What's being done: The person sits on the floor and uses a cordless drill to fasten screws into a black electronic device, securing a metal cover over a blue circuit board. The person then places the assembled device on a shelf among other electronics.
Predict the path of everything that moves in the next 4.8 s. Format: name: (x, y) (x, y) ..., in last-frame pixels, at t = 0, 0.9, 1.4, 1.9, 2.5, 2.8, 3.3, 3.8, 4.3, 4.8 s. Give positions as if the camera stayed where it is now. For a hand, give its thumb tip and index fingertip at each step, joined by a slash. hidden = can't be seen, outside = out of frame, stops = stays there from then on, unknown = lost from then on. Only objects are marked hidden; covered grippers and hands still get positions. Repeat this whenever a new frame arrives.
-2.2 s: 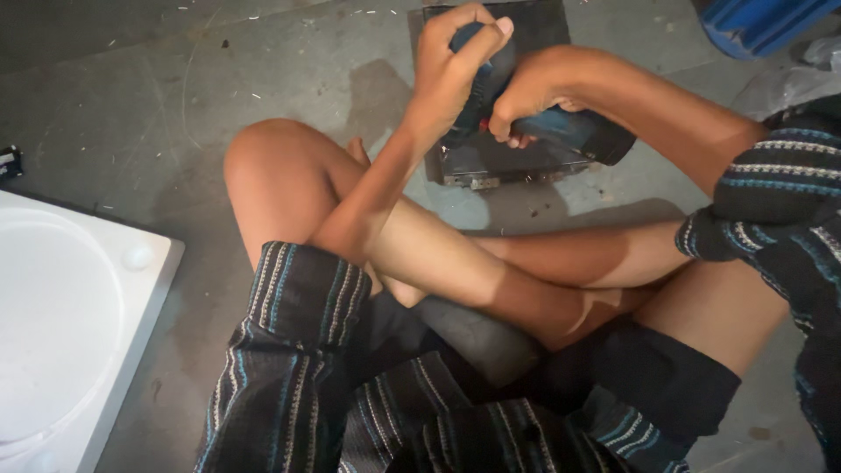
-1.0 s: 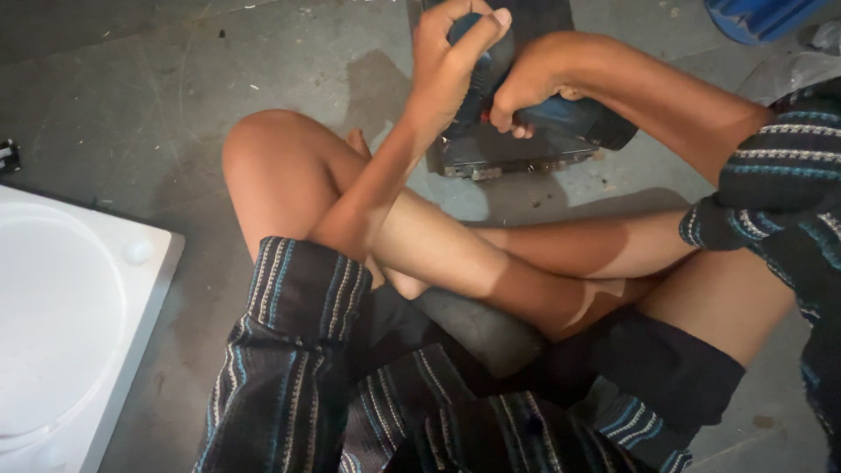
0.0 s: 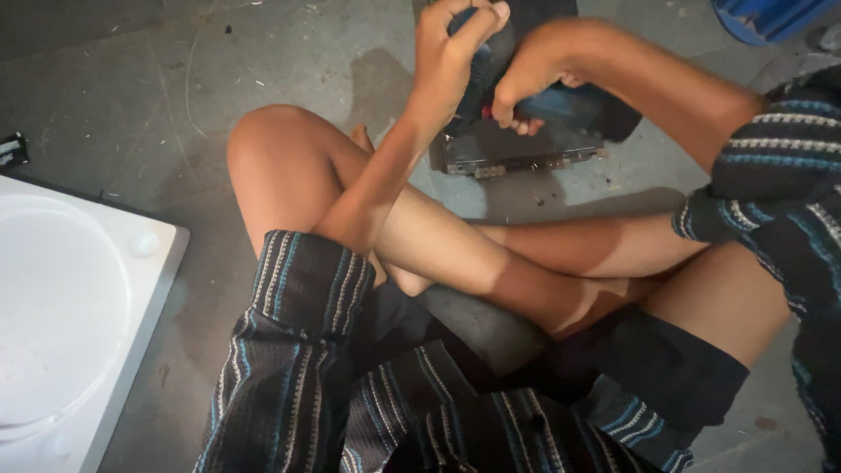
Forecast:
dark teal cordless drill: (526, 89) (498, 51) (493, 50) (635, 102) (747, 226) (727, 226) (720, 234) (728, 232) (732, 232) (753, 156)
small metal screw: hidden hidden hidden hidden hidden hidden (577, 182) (590, 180) (591, 182) (614, 132)
left hand: (497, 10)/(496, 24) outside/(445, 3) outside/(441, 12) (457, 7)/(457, 10) (538, 196)/(545, 196) (538, 196)/(545, 195) (571, 184)/(572, 182) (584, 180)/(590, 183) (586, 178)/(590, 180) (607, 131)/(619, 123)
right hand: (510, 124)/(519, 128) (512, 105)/(519, 103) (509, 106)/(517, 102) (591, 140)/(579, 122) (711, 233)/(704, 224) (693, 232)/(685, 226) (684, 245)/(675, 233) (689, 245)/(681, 231) (694, 243)/(685, 229) (713, 175)/(696, 167)

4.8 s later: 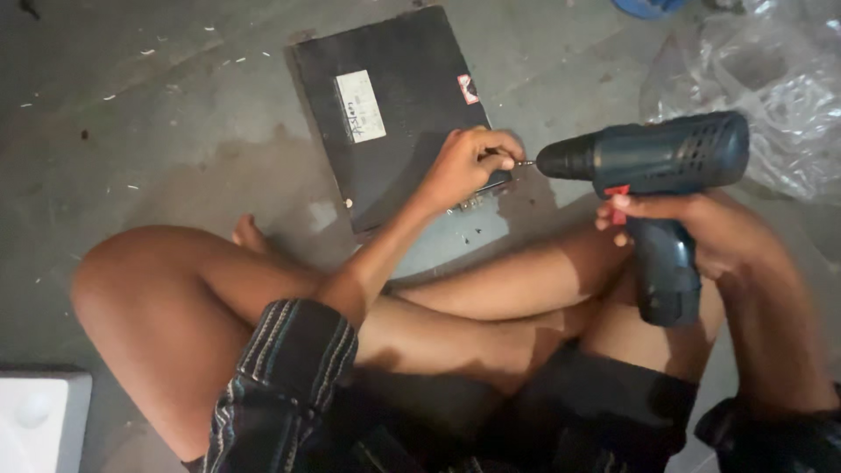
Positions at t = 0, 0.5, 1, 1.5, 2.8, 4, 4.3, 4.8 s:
dark teal cordless drill: (654, 177) (628, 147) (612, 144) (613, 144) (600, 129) (594, 128) stops
small metal screw: (516, 163) (509, 153) (503, 155) (497, 155) hidden hidden hidden hidden
left hand: (509, 163)/(519, 153) (487, 163)/(511, 145) (486, 159)/(505, 147) (497, 167)/(504, 126) (593, 46)/(587, 36) (580, 49)/(569, 42) (578, 50)/(564, 52) (569, 49)/(554, 65)
right hand: (619, 205)/(603, 194) (593, 177)/(588, 169) (575, 179)/(572, 148) (582, 175)/(581, 164) (574, 160)/(589, 156) (576, 158)/(582, 155) stops

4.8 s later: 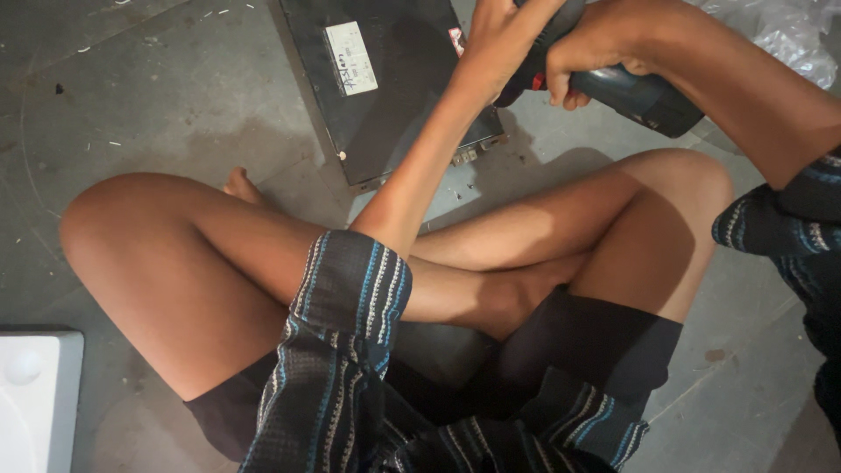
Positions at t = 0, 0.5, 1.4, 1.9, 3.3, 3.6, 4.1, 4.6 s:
dark teal cordless drill: (581, 68) (583, 20) (554, 40) (551, 20) outside outside outside outside
small metal screw: hidden hidden hidden (342, 36) (346, 25) (348, 20) (348, 33) (322, 42)
left hand: outside/(544, 9) outside (450, 193)/(459, 192) (340, 38)/(340, 46) (339, 29)/(347, 26) (338, 29)/(349, 26) (336, 40)/(344, 32) (321, 45)/(327, 36)
right hand: (560, 101)/(566, 100) (564, 89)/(565, 75) (565, 90)/(556, 69) (586, 69)/(584, 30) (438, 34)/outside (434, 27)/outside (425, 31)/outside (374, 17)/outside

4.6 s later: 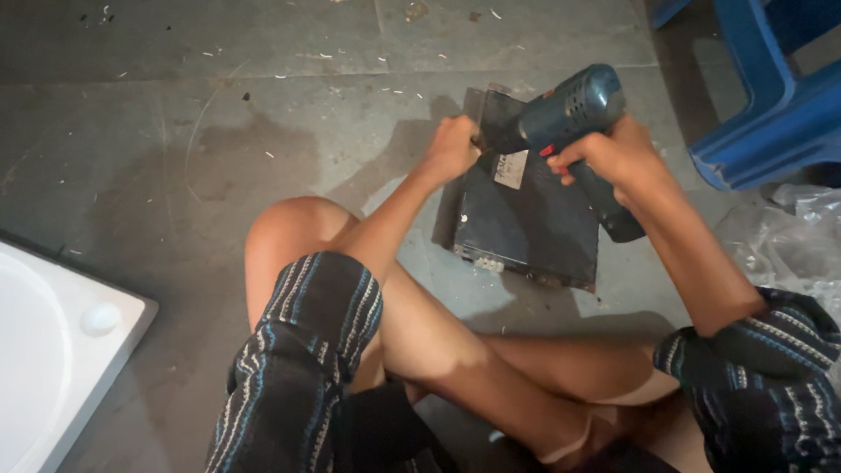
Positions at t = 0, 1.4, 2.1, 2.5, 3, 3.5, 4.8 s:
dark teal cordless drill: (574, 127) (543, 101) (545, 103) (546, 103) (536, 105) (538, 106) (531, 102)
left hand: (473, 148)/(480, 144) (465, 149)/(463, 149) stops
right hand: (559, 160)/(549, 120) (541, 147)/(543, 142) (538, 152)/(540, 147) (542, 153)/(543, 150) (541, 156)/(539, 147) (537, 160)/(536, 154) (542, 155)/(542, 146)

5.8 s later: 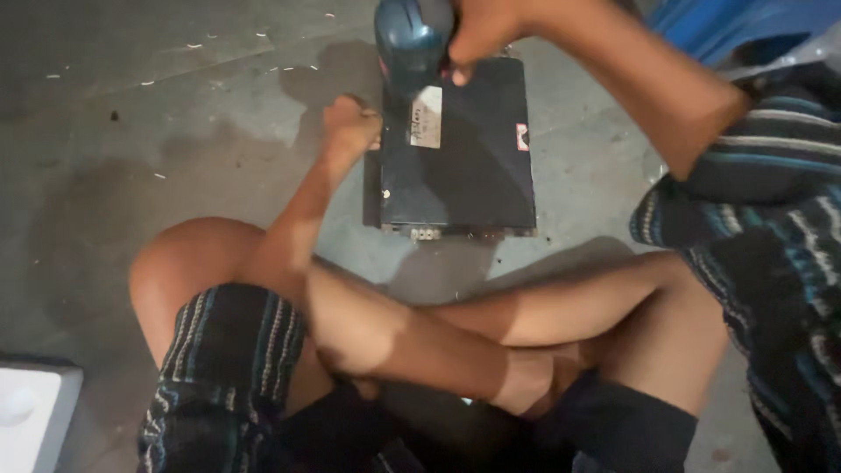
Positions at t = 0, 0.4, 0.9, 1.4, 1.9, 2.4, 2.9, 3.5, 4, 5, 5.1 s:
dark teal cordless drill: (420, 37) (652, 147) (666, 213) (617, 212) (589, 215) (619, 198) (648, 117) (633, 118) (622, 84) (613, 78) (614, 79)
small metal screw: hidden hidden hidden (500, 144) (479, 152) (500, 159) (532, 133) (529, 133) hidden hidden hidden
left hand: (371, 120)/(376, 119) (428, 154)/(430, 146) (491, 271)/(491, 266) (493, 155)/(496, 150) (456, 150)/(473, 148) (474, 162)/(494, 150) (524, 132)/(532, 127) (522, 137)/(527, 128) (578, 79)/(576, 49) (593, 71)/(582, 11) (594, 75)/(582, 15)
right hand: (451, 85)/(432, 65) (603, 162)/(610, 141) (628, 210)/(627, 205) (584, 229)/(578, 215) (556, 235)/(545, 223) (587, 227)/(571, 218) (619, 145)/(607, 111) (606, 142)/(602, 129) (603, 132)/(601, 117) stops

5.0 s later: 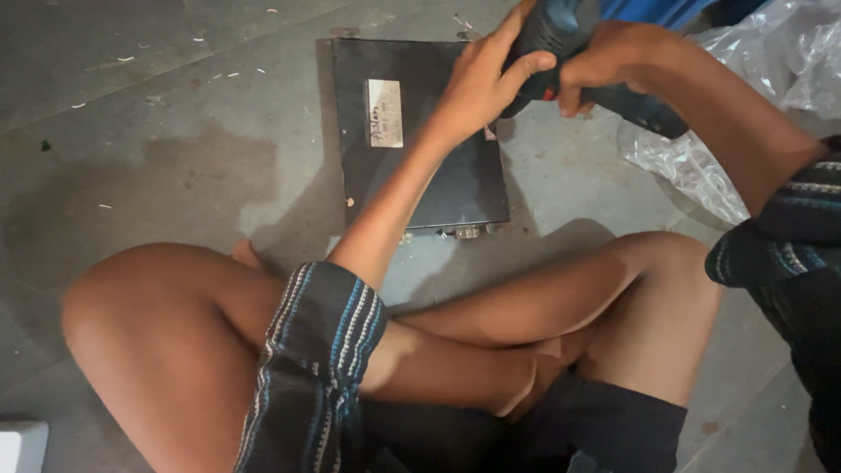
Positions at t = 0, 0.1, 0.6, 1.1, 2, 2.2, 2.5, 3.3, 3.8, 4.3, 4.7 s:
dark teal cordless drill: (576, 59) (576, 61) (581, 67) (577, 66) (555, 49) (555, 57) (548, 66) (724, 251) (737, 288) (754, 285) (736, 271)
small metal screw: hidden hidden hidden hidden hidden hidden hidden hidden (580, 207) (603, 180) (593, 164)
left hand: (553, 55)/outside (554, 60)/outside (559, 68)/outside (560, 65)/outside (556, 89)/(520, 18) (560, 90)/(521, 17) (544, 99)/(507, 56) (515, 233)/(518, 231) (578, 204)/(572, 200) (592, 175)/(595, 179) (581, 153)/(584, 165)
right hand: (569, 111)/(572, 101) (570, 114)/(571, 104) (565, 118)/(557, 108) (570, 116)/(570, 101) (577, 97)/(574, 36) (572, 99)/(568, 59) (569, 101)/(569, 67) (698, 273)/(689, 248) (686, 312)/(701, 275) (688, 302)/(706, 266) (672, 291)/(690, 255)

